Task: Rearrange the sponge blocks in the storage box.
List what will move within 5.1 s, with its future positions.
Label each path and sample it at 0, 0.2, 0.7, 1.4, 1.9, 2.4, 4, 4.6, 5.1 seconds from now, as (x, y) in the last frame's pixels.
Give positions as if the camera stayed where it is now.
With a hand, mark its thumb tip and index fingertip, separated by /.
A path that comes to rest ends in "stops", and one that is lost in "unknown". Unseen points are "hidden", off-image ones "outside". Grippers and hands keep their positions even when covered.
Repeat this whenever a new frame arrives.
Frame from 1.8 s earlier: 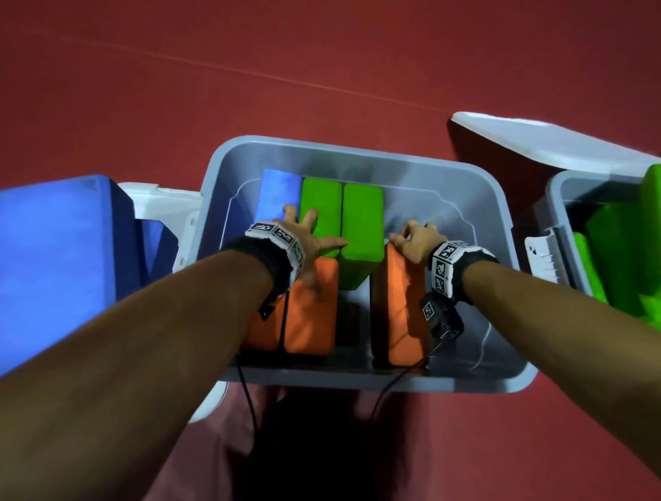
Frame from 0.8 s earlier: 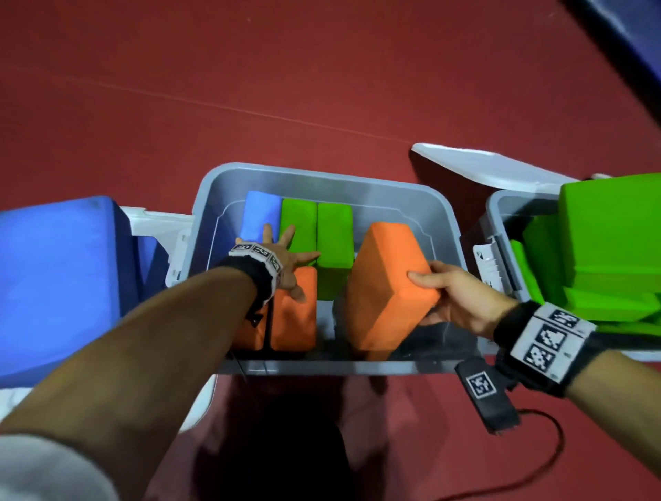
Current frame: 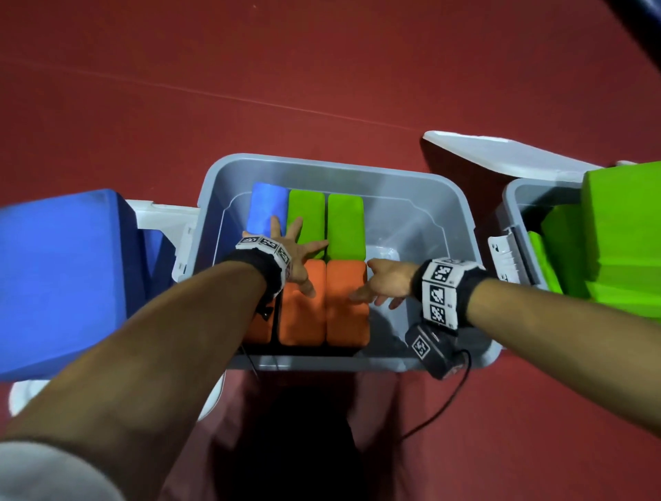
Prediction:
blue sponge block: (62, 279) (62, 279) (62, 279) (68, 272) (54, 217) (333, 164) (379, 231) (379, 226) (381, 222)
left hand: (314, 298)/(326, 241) (314, 297)/(326, 237) (293, 273)/(290, 214) (89, 346)/(23, 274) (67, 277)/(28, 219) (314, 254)/(333, 153) (338, 287)/(338, 227) stops
right hand: (349, 297)/(360, 283) (345, 294)/(355, 229) (336, 277)/(342, 219) (102, 295)/(115, 254) (82, 230)/(95, 207) (378, 146)/(387, 125) (370, 225)/(380, 219) (353, 232)/(378, 215) (351, 229)/(379, 216)

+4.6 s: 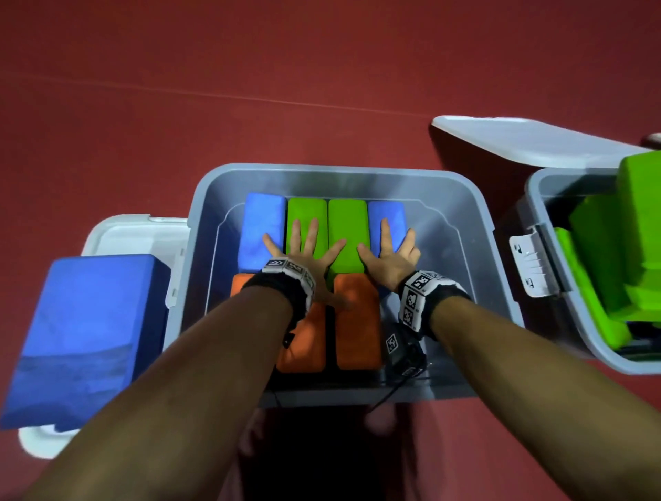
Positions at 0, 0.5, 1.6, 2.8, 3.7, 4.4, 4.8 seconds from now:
blue sponge block: (85, 325) (85, 325) (85, 325) (53, 337) (370, 200) (464, 320) (412, 332)
left hand: (352, 307)/(342, 237) (348, 309)/(345, 237) (176, 306)/(131, 249) (76, 364)/(42, 305) (357, 213)/(346, 140) (470, 276)/(449, 253) (389, 334)/(374, 282)
right hand: (359, 241)/(385, 220) (356, 239)/(386, 221) (241, 235)/(256, 189) (101, 304)/(113, 273) (415, 114)/(400, 149) (483, 268)/(466, 288) (419, 341)/(425, 325)

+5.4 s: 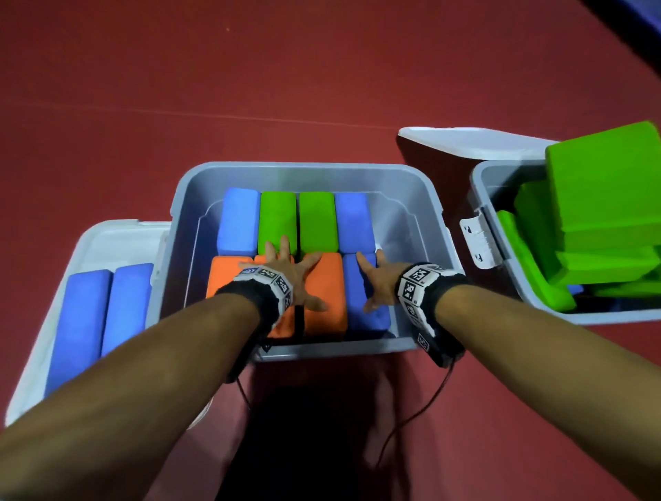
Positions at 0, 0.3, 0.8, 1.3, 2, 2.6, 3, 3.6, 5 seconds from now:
blue sponge block: (78, 329) (78, 329) (78, 329) (78, 329) (54, 324) outside (115, 183) (365, 199) (399, 204)
left hand: (325, 309)/(317, 250) (320, 310)/(316, 251) (194, 268)/(164, 223) (119, 333)/(85, 309) (91, 348)/(66, 314) outside (71, 193)/(96, 122) (342, 195)/(324, 134) (358, 285)/(349, 231)
right hand: (364, 311)/(359, 250) (361, 309)/(358, 250) (236, 251)/(233, 215) (145, 300)/(140, 283) (142, 301)/(136, 282) (110, 281)/(124, 236) (183, 153)/(202, 38) (390, 151)/(431, 101) (385, 208)/(404, 172)

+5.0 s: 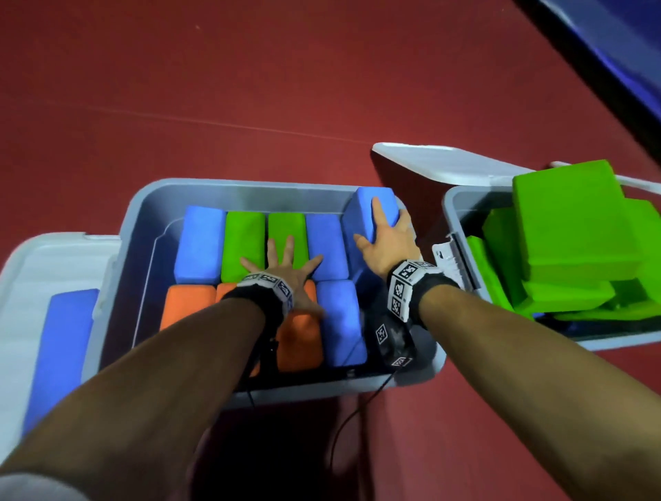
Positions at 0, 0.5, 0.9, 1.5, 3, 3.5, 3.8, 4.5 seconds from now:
blue sponge block: (372, 232) (358, 242) (361, 246) stops
blue sponge block: (60, 351) (60, 351) (60, 351) (47, 380) (311, 262) (432, 255) (449, 310) (388, 317)
left hand: (328, 316)/(319, 256) (337, 311)/(318, 254) (308, 293)/(293, 242) (66, 370)/(32, 331) (281, 283)/(255, 182) (367, 268)/(340, 195) (365, 325)/(356, 265) (331, 344)/(330, 283)
right hand: (357, 236)/(377, 199) (337, 244)/(356, 230) (308, 252)/(319, 228) (80, 329)/(92, 289) (318, 188)/(357, 126) (461, 245)/(512, 128) (458, 282)/(487, 203) (370, 319)/(389, 264)

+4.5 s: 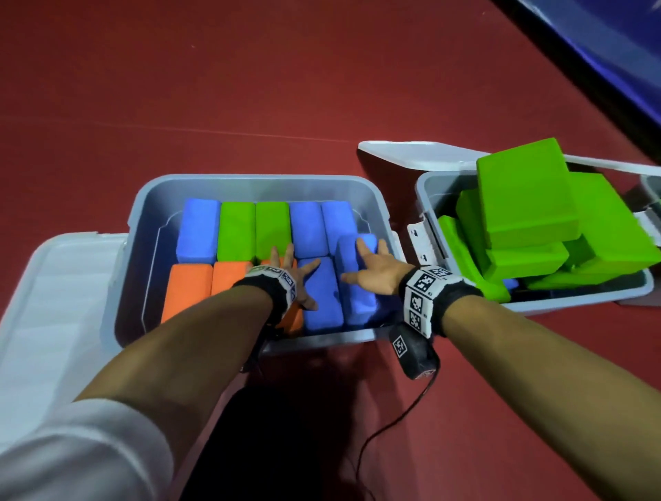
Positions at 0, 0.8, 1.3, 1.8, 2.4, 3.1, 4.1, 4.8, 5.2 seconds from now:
blue sponge block: (360, 279) (357, 282) (355, 287) (351, 287) (349, 295) stops
left hand: (316, 312)/(315, 260) (320, 320)/(319, 260) (319, 321)/(316, 261) (318, 322)/(315, 261) (312, 313)/(309, 260) (315, 305)/(315, 252) (280, 284)/(279, 231) (404, 279)/(411, 237) (441, 271)/(443, 231)
right hand: (345, 282)/(362, 236) (363, 312)/(354, 251) (357, 317)/(351, 255) (352, 319)/(340, 260) (347, 314)/(338, 260) (349, 310)/(336, 262) (335, 292)/(345, 238) (447, 303)/(476, 258) (481, 269)/(506, 218)

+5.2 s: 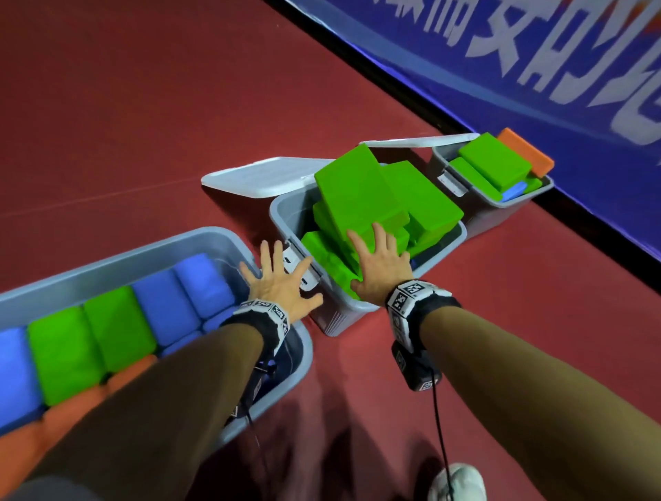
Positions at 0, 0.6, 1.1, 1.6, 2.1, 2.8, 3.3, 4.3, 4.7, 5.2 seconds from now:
green sponge block: (359, 193) (373, 194) (367, 199) (281, 203) (258, 244) (259, 244) (261, 243) (234, 338) stops
green sponge block: (356, 243) (356, 243) (356, 243) (356, 243) (356, 243) (362, 229) (358, 233) (210, 273) (212, 267) (232, 265)
left hand: (320, 295)/(309, 256) (382, 247)/(357, 201) (381, 240)/(361, 207) (306, 249)/(288, 197) (304, 279)/(264, 242) (308, 265)/(265, 231) (307, 265)/(264, 231) (156, 332)/(113, 295) (252, 263)/(219, 230) (380, 232)/(361, 207)
right hand: (351, 281)/(353, 229) (387, 209)/(384, 179) (383, 209)/(386, 183) (347, 210)/(352, 192) (353, 263)/(364, 226) (345, 259)/(363, 221) (343, 251)/(362, 226) (218, 332)/(210, 255) (298, 249)/(294, 207) (413, 231)/(426, 193)

